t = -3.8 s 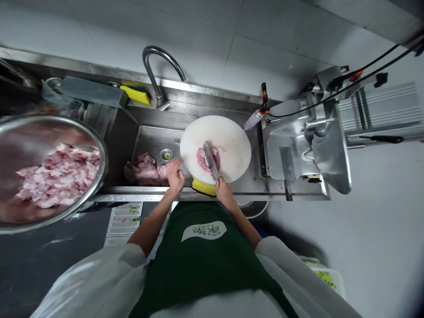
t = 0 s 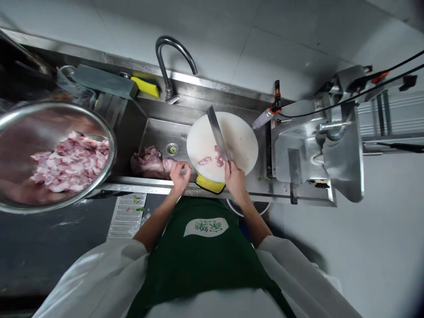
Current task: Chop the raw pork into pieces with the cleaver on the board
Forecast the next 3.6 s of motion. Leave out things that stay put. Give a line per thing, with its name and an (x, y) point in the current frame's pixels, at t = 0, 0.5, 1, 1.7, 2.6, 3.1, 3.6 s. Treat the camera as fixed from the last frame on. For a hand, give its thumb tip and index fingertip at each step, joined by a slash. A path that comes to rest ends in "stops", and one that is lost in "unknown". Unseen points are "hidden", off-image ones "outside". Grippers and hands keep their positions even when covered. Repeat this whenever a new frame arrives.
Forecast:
steel cleaver: (218, 135) (208, 155) (266, 162) (213, 172) (234, 146) (228, 151) (221, 165)
long strip of raw pork: (219, 157) (219, 157) (240, 157) (239, 121) (204, 165) (198, 165) (194, 164)
left hand: (190, 166)/(190, 165) (204, 164)/(206, 164) (226, 167)/(231, 168) (212, 105)/(209, 108) (177, 163)/(176, 163) (179, 163)/(176, 165) (174, 165)/(172, 166)
right hand: (225, 166)/(225, 164) (217, 174)/(217, 175) (266, 183)/(260, 186) (226, 190)/(224, 193) (238, 179)/(237, 176) (234, 183)/(233, 179) (233, 187)/(232, 185)

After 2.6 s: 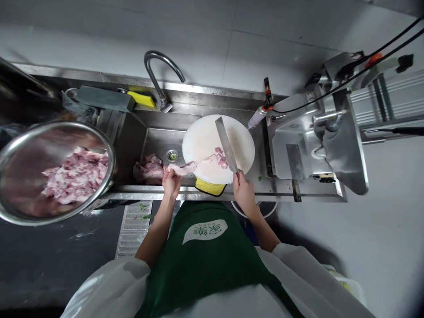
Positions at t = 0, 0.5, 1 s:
steel cleaver: (227, 146) (221, 152) (217, 167)
right hand: (233, 179)/(233, 175) (229, 183)/(229, 179) (230, 187)/(229, 185)

